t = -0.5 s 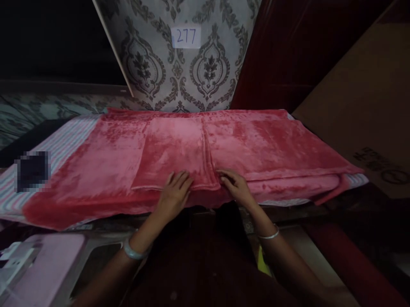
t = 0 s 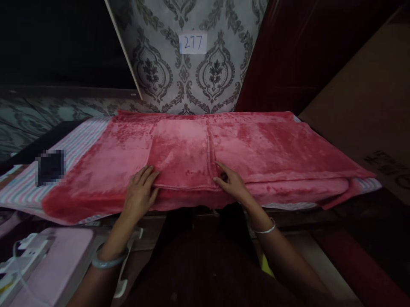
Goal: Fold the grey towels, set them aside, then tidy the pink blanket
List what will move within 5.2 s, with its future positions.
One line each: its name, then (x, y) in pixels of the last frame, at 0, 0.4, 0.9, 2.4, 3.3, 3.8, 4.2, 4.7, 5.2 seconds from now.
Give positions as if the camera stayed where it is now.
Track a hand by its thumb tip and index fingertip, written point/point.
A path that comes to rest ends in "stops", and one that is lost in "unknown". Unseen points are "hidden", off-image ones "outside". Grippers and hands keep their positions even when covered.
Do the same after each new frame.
left hand: (156, 186)/(160, 172) (153, 186)/(158, 176) (152, 185)/(160, 176) (166, 181)/(166, 170) (148, 181)/(158, 173) (142, 180)/(144, 183) (153, 187)/(155, 171) (161, 179)/(163, 171) (152, 181)/(161, 177)
right hand: (214, 178)/(213, 163) (224, 186)/(209, 174) (213, 180)/(206, 167) (215, 153)/(209, 150) (214, 158)/(212, 153) (213, 159)/(212, 154) (214, 160)/(213, 155) (214, 159)/(212, 153) (219, 179)/(209, 174)

